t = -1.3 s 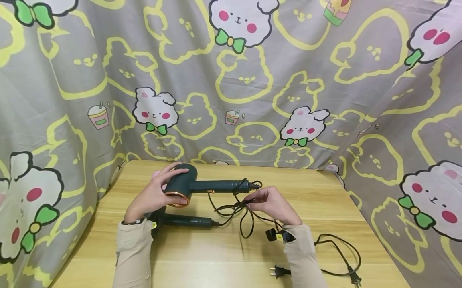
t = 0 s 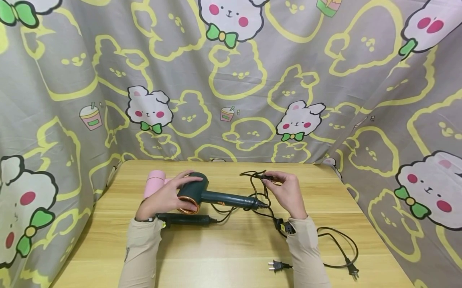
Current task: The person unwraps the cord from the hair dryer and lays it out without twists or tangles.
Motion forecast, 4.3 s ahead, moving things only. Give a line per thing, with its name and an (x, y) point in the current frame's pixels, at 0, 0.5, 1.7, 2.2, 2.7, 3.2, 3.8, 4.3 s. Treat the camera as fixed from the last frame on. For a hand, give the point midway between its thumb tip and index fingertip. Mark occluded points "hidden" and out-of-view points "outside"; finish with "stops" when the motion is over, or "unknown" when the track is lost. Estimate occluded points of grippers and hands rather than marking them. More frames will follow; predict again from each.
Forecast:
dark green hair dryer with copper rim: (195, 192) (196, 193) (189, 186) (184, 183) (182, 181) (180, 181) (183, 184) (190, 189)
black power cord with plug: (261, 178) (258, 174) (228, 195) (223, 204) (228, 207) (237, 203) (253, 186) (254, 173)
left hand: (200, 196) (201, 196) (192, 189) (187, 186) (184, 184) (182, 184) (185, 187) (193, 192)
right hand: (263, 178) (262, 175) (230, 199) (226, 206) (233, 206) (241, 199) (254, 186) (263, 173)

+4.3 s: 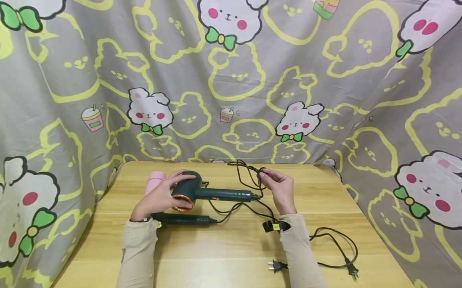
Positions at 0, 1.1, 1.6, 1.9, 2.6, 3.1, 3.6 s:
dark green hair dryer with copper rim: (190, 190) (154, 213) (127, 228) (120, 243) (137, 267) (139, 264) (138, 262)
black power cord with plug: (253, 174) (299, 189) (305, 212) (305, 213) (294, 228) (293, 228) (308, 225)
left hand: (193, 192) (158, 212) (132, 230) (126, 247) (142, 271) stops
right hand: (262, 173) (337, 154) (371, 146) (375, 146) (315, 174) (300, 184) (254, 244)

